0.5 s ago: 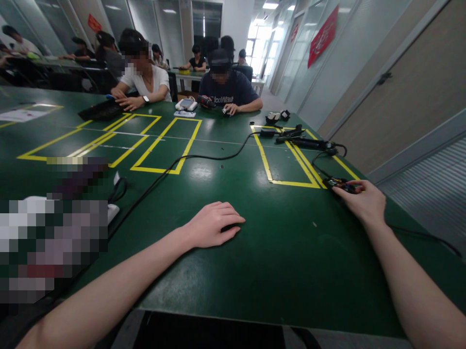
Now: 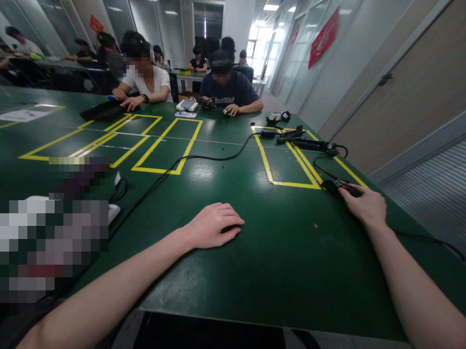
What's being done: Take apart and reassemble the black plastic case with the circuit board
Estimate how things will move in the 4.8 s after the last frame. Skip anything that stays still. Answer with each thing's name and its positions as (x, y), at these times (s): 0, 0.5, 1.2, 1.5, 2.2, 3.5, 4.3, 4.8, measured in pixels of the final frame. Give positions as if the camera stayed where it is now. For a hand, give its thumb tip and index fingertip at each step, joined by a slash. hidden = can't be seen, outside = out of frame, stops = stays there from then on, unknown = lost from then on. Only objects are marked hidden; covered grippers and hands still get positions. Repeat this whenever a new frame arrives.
green circuit board with attached power cord: hidden hidden (250, 206) (232, 227) (237, 221) (240, 216) (238, 215) (237, 213)
black plastic case bottom half: hidden hidden (249, 215) (230, 233) (239, 240) (239, 236) (237, 231) (237, 231)
black plastic case top half: hidden hidden (254, 196) (237, 212) (238, 201) stops
left hand: (240, 229)/(245, 228) (240, 230)/(244, 229) (241, 226)/(243, 224) (243, 232)/(239, 224) (238, 243)/(246, 204) (232, 234)/(236, 202) (223, 216)/(227, 205) (220, 210)/(217, 212)

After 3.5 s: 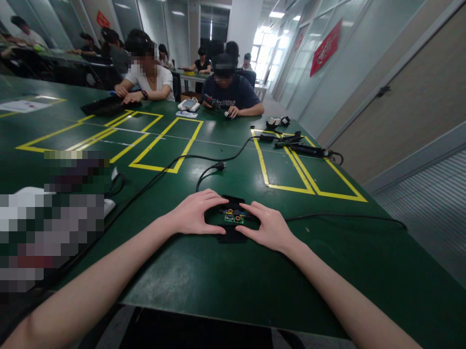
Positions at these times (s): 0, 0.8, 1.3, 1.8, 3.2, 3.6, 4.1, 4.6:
green circuit board with attached power cord: (234, 216) (232, 216) (231, 213) (231, 216) (230, 227) stops
left hand: (225, 234)/(231, 203) (217, 216)/(222, 205) (214, 210)/(212, 212) (218, 205)/(207, 215) (218, 210)/(202, 221) (220, 212)/(204, 223) (221, 211)/(207, 223) (223, 213)/(210, 223)
right hand: (236, 226)/(236, 206) (248, 216)/(244, 209) (250, 214)/(253, 218) (251, 214)/(251, 220) (248, 219)/(253, 230) (247, 221)/(247, 231) (248, 223)/(249, 233) (248, 224)/(251, 233)

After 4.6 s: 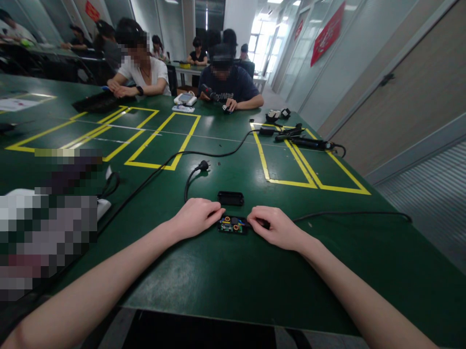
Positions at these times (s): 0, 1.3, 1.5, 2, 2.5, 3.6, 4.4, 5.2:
black plastic case top half: (231, 198) (231, 198) (231, 198) (231, 198) (232, 205) (233, 210) (234, 210) (233, 220)
left hand: (223, 211)/(211, 221) (214, 220)/(211, 224) (216, 222)/(211, 225) (213, 221)/(210, 220) (224, 233)/(226, 213) (224, 232)/(224, 206) (223, 233)/(227, 203) (222, 230)/(223, 217)
right hand: (250, 221)/(253, 230) (244, 217)/(251, 227) (243, 217)/(250, 226) (243, 214)/(250, 222) (243, 212)/(236, 210) (244, 212)/(239, 205) (244, 212)/(241, 207) (241, 233)/(241, 222)

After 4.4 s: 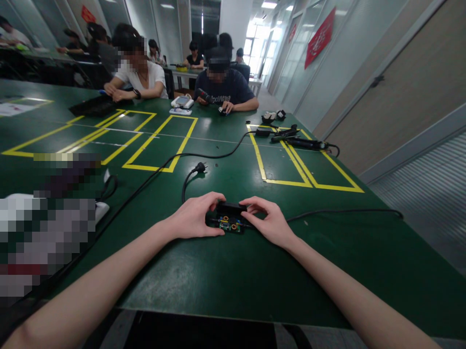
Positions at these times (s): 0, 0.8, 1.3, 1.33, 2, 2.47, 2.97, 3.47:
black plastic case top half: (232, 210) (230, 220) (231, 221) (231, 221) (231, 217) (231, 217) (235, 220) (237, 221)
left hand: (221, 233)/(224, 204) (221, 230)/(221, 217) (221, 229)/(223, 217) (221, 229)/(224, 216) (228, 226)/(229, 215) (232, 226)/(233, 211) (233, 229)/(239, 212) (233, 228)/(236, 216)
right hand: (241, 213)/(238, 207) (239, 233)/(239, 222) (237, 236)/(238, 223) (237, 236)/(238, 223) (234, 227)/(231, 217) (234, 225)/(232, 219) (236, 227)/(234, 220) (236, 229)/(239, 222)

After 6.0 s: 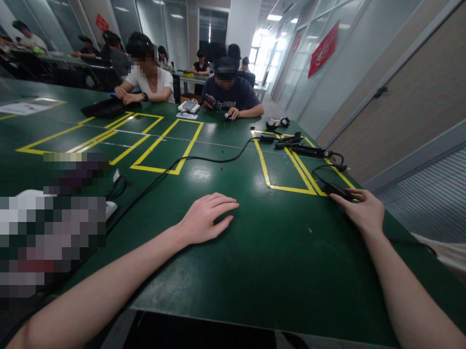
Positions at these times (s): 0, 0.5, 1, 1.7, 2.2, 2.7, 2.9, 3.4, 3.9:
green circuit board with attached power cord: hidden (328, 194) (329, 193) (333, 192) (303, 194) (226, 237) (231, 228) stops
black plastic case bottom half: (336, 196) (325, 196) (325, 195) (327, 195) (296, 197) (225, 245) (231, 237) stops
black plastic case top half: (336, 191) (342, 194) (342, 195) (345, 195) (315, 199) (240, 234) (238, 225) (232, 205) (232, 205)
left hand: (232, 216)/(240, 209) (231, 218)/(236, 216) (231, 218)/(235, 216) (231, 219)/(236, 218) (232, 219)/(236, 219) (239, 258)/(231, 231) (231, 250)/(238, 219) (231, 253)/(237, 216) (231, 248)/(227, 222)
right hand: (331, 195)/(342, 194) (352, 194)/(349, 195) (332, 195)/(337, 194) (336, 197)/(340, 193) (300, 200)/(304, 195) (234, 246)/(225, 234) (239, 234)/(230, 223) (238, 232)/(230, 218) (244, 233)/(241, 233)

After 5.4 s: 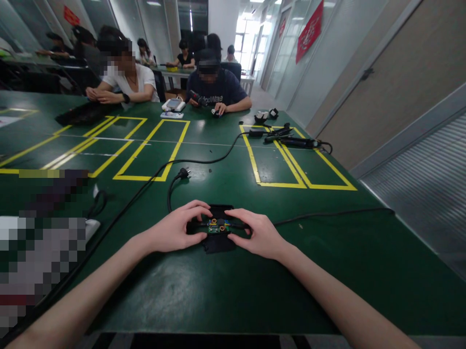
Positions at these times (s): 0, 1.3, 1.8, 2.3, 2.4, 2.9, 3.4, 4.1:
green circuit board with attached power cord: (218, 227) (221, 222) (221, 225) (220, 238) (220, 239) (220, 237) (219, 232) (223, 232)
left hand: (204, 234)/(213, 221) (202, 222)/(205, 223) (200, 216)/(196, 227) (200, 235)/(190, 239) (204, 244)/(190, 240) (205, 246)/(207, 233) (203, 231)/(209, 230) (208, 229)/(206, 238)
right hand: (231, 235)/(224, 214) (240, 229)/(236, 218) (242, 220)/(243, 224) (244, 225)/(249, 240) (243, 226)/(249, 241) (241, 224)/(247, 238) (241, 226)/(244, 235) (240, 234)/(237, 238)

